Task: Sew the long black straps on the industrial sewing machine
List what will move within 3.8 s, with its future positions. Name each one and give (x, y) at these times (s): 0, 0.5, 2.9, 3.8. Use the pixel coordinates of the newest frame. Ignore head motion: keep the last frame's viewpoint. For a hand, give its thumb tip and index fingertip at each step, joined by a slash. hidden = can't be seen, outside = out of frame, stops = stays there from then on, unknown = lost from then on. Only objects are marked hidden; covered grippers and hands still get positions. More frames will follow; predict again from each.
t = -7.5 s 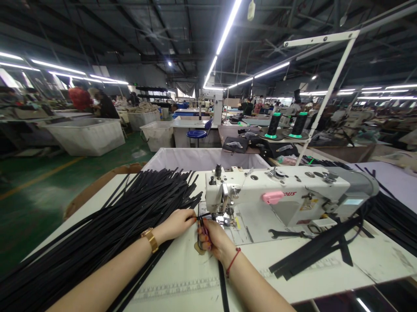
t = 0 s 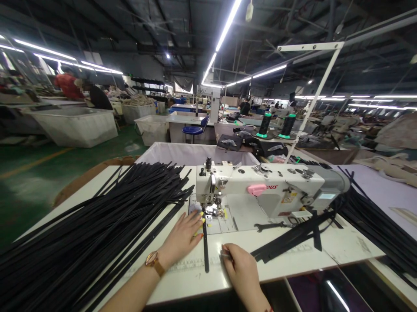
long black strap: (206, 245) (205, 227) (200, 210) (203, 212)
left hand: (202, 234)/(206, 220) (203, 234)/(206, 220) (197, 208)/(197, 209) (195, 223)/(197, 226)

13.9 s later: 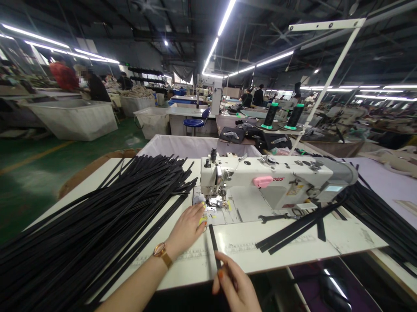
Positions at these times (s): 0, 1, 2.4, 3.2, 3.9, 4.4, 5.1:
small thread snips: hidden (218, 222) (221, 222) (221, 222) (222, 222) (222, 223) (201, 231)
long black strap: (215, 250) (213, 253) (217, 256) (218, 256) (217, 247) (213, 231) (207, 218)
left hand: (205, 221)/(208, 208) (204, 221)/(209, 211) (204, 221)/(210, 210) (205, 221)/(210, 210) (202, 183)/(207, 182) unknown
right hand: (220, 269)/(213, 254) (212, 224)/(209, 226) (213, 224)/(210, 217) (213, 224)/(209, 217) (214, 222)/(210, 217) (214, 221)/(210, 218) (204, 221)/(200, 232)

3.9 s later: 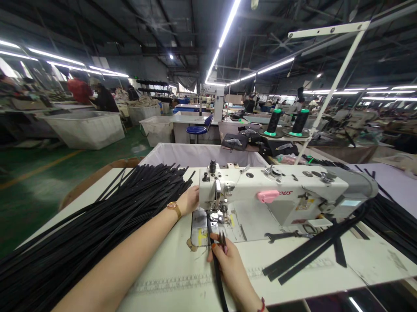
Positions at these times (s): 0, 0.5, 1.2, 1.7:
small thread snips: (223, 242) (222, 243) (198, 255) (188, 245)
long black strap: (217, 273) (213, 252) (206, 238) (204, 233)
right hand: (213, 242)/(210, 236) (213, 241)/(210, 236) (201, 243)/(198, 256) (188, 234)/(185, 242)

